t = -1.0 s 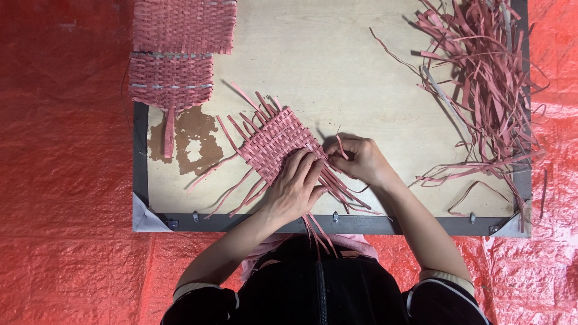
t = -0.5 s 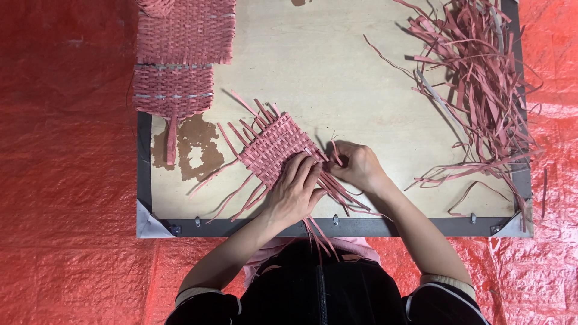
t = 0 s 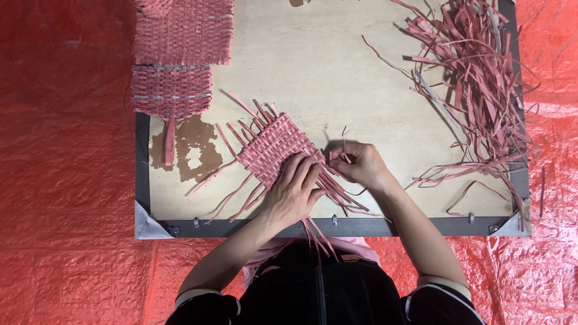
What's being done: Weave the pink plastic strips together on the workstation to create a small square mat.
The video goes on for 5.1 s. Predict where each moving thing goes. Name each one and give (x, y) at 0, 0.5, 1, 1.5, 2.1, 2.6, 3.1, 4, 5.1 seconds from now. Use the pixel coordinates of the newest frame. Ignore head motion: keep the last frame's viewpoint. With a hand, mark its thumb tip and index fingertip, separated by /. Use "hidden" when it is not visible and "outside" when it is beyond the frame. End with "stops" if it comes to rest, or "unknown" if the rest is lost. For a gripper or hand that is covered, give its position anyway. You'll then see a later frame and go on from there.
thin pink plastic strip: (345, 157) (357, 159) (362, 163) (364, 161) (366, 160) (366, 166) (356, 162) (343, 155) (343, 156)
left hand: (328, 189)/(321, 165) (326, 190)/(328, 169) (325, 191)/(326, 164) (320, 190)/(332, 177) (323, 189)/(323, 163) stops
right hand: (327, 164)/(327, 158) (331, 171)/(327, 166) (334, 176)/(332, 172) (336, 167)/(333, 164) (334, 167)/(332, 166) (334, 177)/(332, 174) (331, 170)/(330, 170) (327, 158)/(326, 156) (326, 157)/(327, 152)

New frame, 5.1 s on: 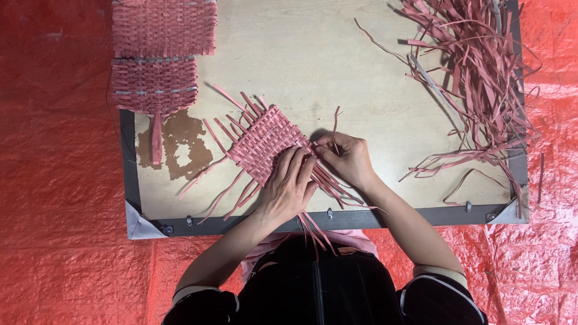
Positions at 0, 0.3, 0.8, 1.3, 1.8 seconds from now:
thin pink plastic strip: (336, 148) (325, 152) (321, 153) (328, 148) (338, 147)
left hand: (315, 182)/(314, 158) (316, 181)/(312, 160) (317, 180)/(311, 159) (313, 185)/(313, 156) (305, 154)/(307, 140)
right hand: (318, 150)/(319, 144) (316, 152)/(311, 148) (319, 157)/(314, 157) (317, 150)/(313, 148) (319, 152)/(317, 145)

